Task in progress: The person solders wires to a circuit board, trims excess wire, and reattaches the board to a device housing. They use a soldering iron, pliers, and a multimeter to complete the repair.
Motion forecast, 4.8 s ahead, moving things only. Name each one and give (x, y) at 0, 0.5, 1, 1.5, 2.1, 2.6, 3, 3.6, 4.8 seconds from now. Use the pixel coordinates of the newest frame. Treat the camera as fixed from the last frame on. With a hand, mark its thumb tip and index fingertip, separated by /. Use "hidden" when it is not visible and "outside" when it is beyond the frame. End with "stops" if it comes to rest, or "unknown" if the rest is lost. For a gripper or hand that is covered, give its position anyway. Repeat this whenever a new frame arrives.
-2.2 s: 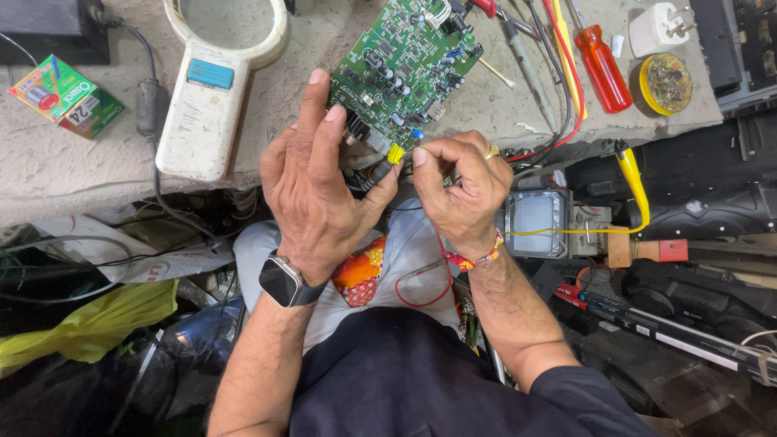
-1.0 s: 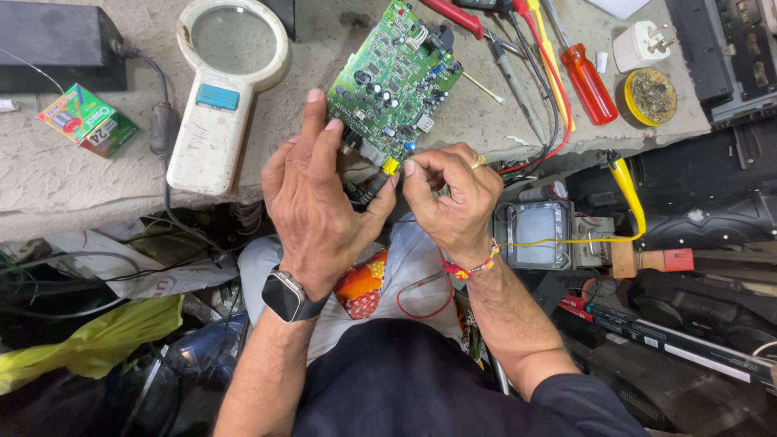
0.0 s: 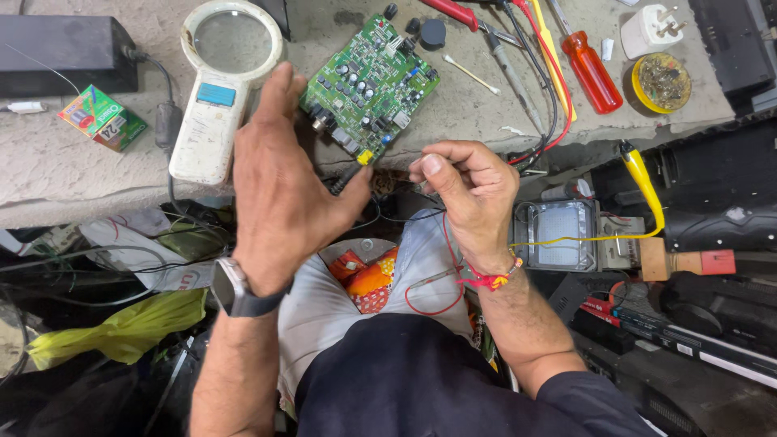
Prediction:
green circuit board: (370, 89) (373, 87) (371, 86) (371, 86) (376, 89) (387, 107) (387, 107) (386, 107) (379, 107)
yellow soldering iron: (637, 170) (637, 170) (637, 170) (637, 170) (637, 170) (637, 170) (637, 170) (673, 187) (565, 206)
thin short wire: (403, 171) (395, 175) (357, 183) (358, 179) (354, 172) (344, 178) (354, 173) (359, 169) (358, 168)
left hand: (361, 171)/(281, 71) (341, 164)/(289, 31) (397, 212)/(386, 181) (382, 191)/(376, 178) (354, 181)/(344, 175) (358, 193)/(347, 184) (364, 184)/(355, 176) (358, 175)/(349, 175) (353, 177)/(344, 176)
right hand: (432, 162)/(429, 154) (410, 178)/(414, 165) (398, 195)/(396, 190) (409, 179)/(403, 178) (451, 85)/(452, 81) (523, 155)/(523, 155) (620, 180)/(604, 188) (719, 195)/(688, 196) (561, 220)/(575, 197)

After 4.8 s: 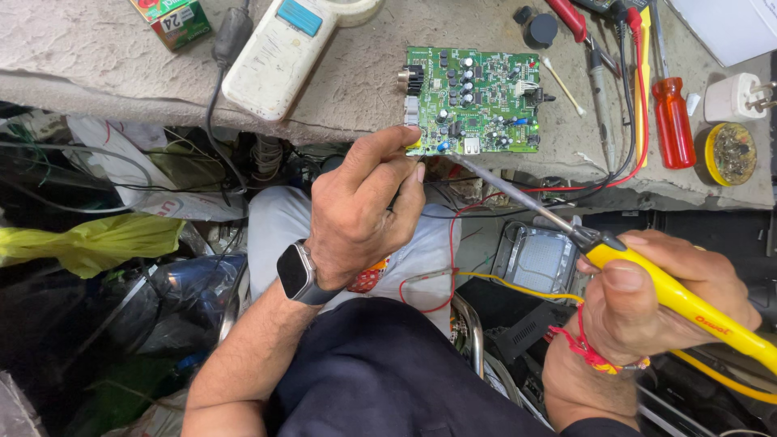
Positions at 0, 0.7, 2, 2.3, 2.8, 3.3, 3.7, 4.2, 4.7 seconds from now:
green circuit board: (474, 101) (471, 100) (470, 101) (472, 102) (477, 108) (479, 118) (479, 118) (479, 118) (476, 106)
yellow soldering iron: (625, 261) (581, 237) (641, 263) (687, 293) (738, 332) (693, 314) (673, 246) (687, 235) (687, 235)
left hand: (416, 167)/(412, 164) (415, 168)/(411, 162) (415, 168)/(410, 164) (416, 169)/(410, 167) (431, 185)/(414, 167) (377, 193)/(356, 175) (324, 140)/(306, 125) (397, 80)/(408, 59) (407, 90)/(416, 56)
right hand: (627, 277)/(635, 253) (577, 236)/(604, 224) (653, 270)/(676, 256) (709, 308)/(722, 287) (774, 351)/(757, 335) (716, 319)/(712, 322) (697, 239)/(684, 241) (547, 197)/(563, 196) (519, 151)/(534, 151)

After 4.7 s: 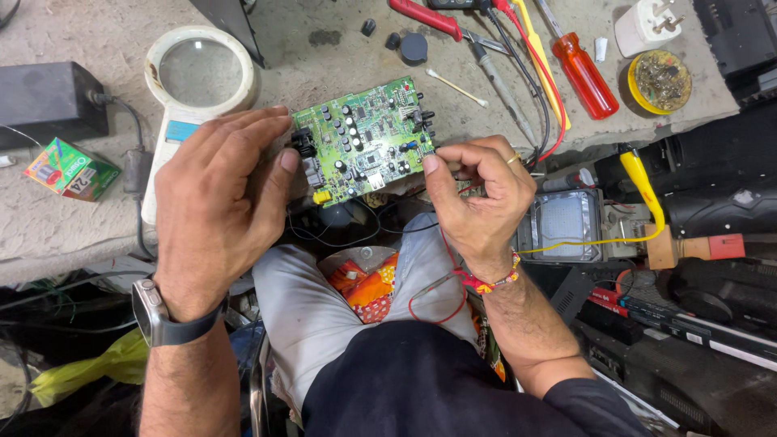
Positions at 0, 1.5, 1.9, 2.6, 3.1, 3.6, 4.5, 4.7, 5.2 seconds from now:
left hand: (287, 153)/(278, 125) (307, 183)/(299, 166) (309, 184)/(299, 170) stops
right hand: (430, 158)/(443, 153) (426, 151)/(437, 145) (424, 145)/(435, 145) stops

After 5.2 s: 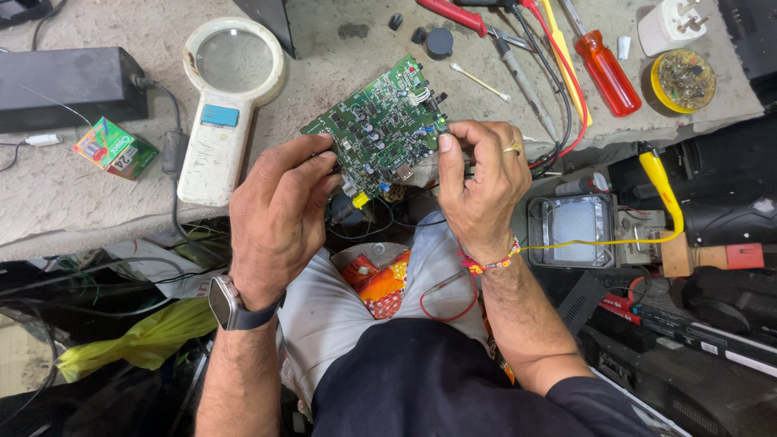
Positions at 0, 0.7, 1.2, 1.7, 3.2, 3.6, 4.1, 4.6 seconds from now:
green circuit board: (376, 129) (378, 129) (375, 129) (375, 129) (380, 137) (392, 151) (424, 165) (390, 105)
left hand: (337, 174)/(327, 159) (339, 176)/(329, 159) (337, 176)/(328, 159) (338, 174)/(327, 160) (332, 189)/(325, 172) (343, 218)/(309, 179) (391, 252)/(338, 192) (343, 159)/(346, 128)
right hand: (445, 136)/(456, 133) (448, 132)/(458, 131) (448, 134)/(457, 130) (447, 135)/(457, 133) (448, 151)/(470, 127) (465, 157)/(487, 135) (491, 144)/(492, 126) (450, 47)/(446, 30)

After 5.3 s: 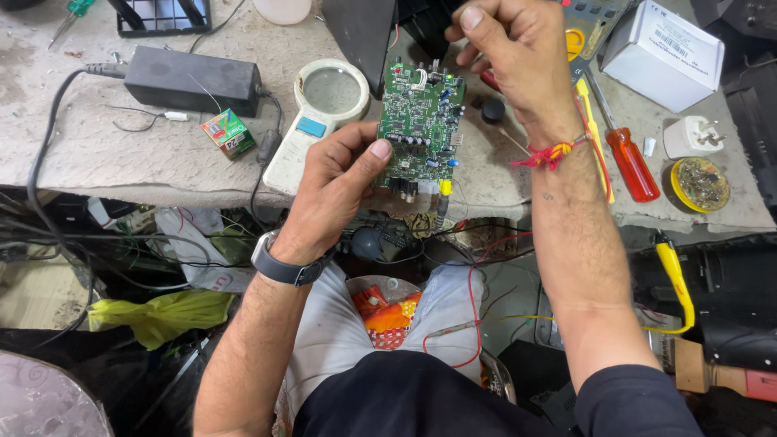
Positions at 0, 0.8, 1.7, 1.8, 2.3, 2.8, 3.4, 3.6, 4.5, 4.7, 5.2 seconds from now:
green circuit board: (419, 127) (443, 96) (530, 74) (532, 78) (532, 76) (521, 76) (497, 78) (459, 88) (436, 115) (432, 117) (458, 101)
red and white speaker wire with connector: (395, 36) (395, 36) (394, 6) (391, 4) (404, 14) (408, 9) (402, 13) (408, 20) (392, 8) (388, 4) (397, 11)
left hand: (385, 145)/(401, 136) (429, 116)/(433, 96) (400, 90)/(397, 58) (389, 85)/(389, 53) (412, 62)/(423, 27) (413, 45)/(429, 21) (410, 50)/(423, 29) (413, 57)/(425, 34) (401, 53)/(400, 35) (392, 55)/(391, 39) (393, 54)/(403, 27)
right hand: (467, 14)/(458, 29) (446, 121)/(467, 49) (606, 58)/(494, 38) (607, 59)/(495, 42) (611, 62)/(497, 45) (597, 65)/(491, 44) (493, 95)/(498, 45) (472, 88)/(491, 50) (467, 104)/(478, 59) (464, 105)/(474, 63) (490, 110)/(538, 66)

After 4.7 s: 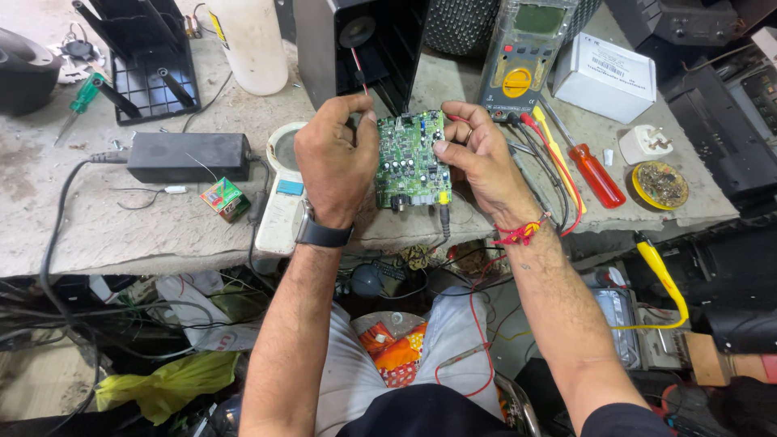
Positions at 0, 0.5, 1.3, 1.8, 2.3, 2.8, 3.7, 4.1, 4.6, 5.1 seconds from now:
green circuit board: (412, 158) (432, 142) (436, 121) (419, 139) (383, 121) (388, 117) (391, 112) (391, 121) (390, 122) (392, 128)
left hand: (368, 112)/(366, 99) (369, 111)/(375, 89) (377, 98)/(391, 89) (365, 102)/(386, 84) (342, 114)/(364, 95) (361, 124)/(347, 88) (328, 112)/(386, 86) (324, 118)/(395, 95) (321, 116)/(383, 91) (324, 117)/(382, 91)
right hand: (438, 144)/(441, 107) (462, 147)/(497, 104) (455, 139)/(501, 114) (446, 145)/(469, 121) (413, 97)/(411, 101) (415, 90)/(409, 95) (423, 72)/(437, 85) (448, 67)/(451, 85) (407, 98)/(396, 87) (373, 97)/(366, 94)

